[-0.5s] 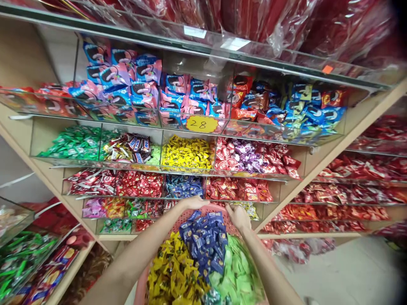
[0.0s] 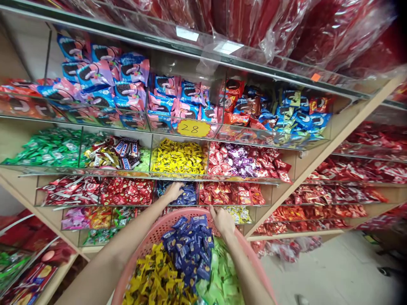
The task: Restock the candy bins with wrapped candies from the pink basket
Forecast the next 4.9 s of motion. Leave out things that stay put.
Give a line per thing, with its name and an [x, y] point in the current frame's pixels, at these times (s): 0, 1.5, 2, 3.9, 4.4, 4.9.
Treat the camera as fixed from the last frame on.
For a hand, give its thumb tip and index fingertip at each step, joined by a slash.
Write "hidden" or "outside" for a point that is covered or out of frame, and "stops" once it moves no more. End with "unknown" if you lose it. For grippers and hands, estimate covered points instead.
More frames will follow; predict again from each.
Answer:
pink plastic basket of wrapped candies: [189, 268] [174, 280] [161, 286] [132, 284] [135, 294] [142, 295]
left hand: [183, 191]/[184, 187] [173, 221]/[170, 226] [168, 206]/[169, 209] [121, 213]/[115, 228] [129, 210]/[124, 223] [135, 210]/[129, 223]
right hand: [211, 205]/[213, 215] [193, 204]/[196, 211] [179, 205]/[184, 211] [179, 184]/[182, 179] [190, 213]/[188, 202] [149, 262]/[152, 250]

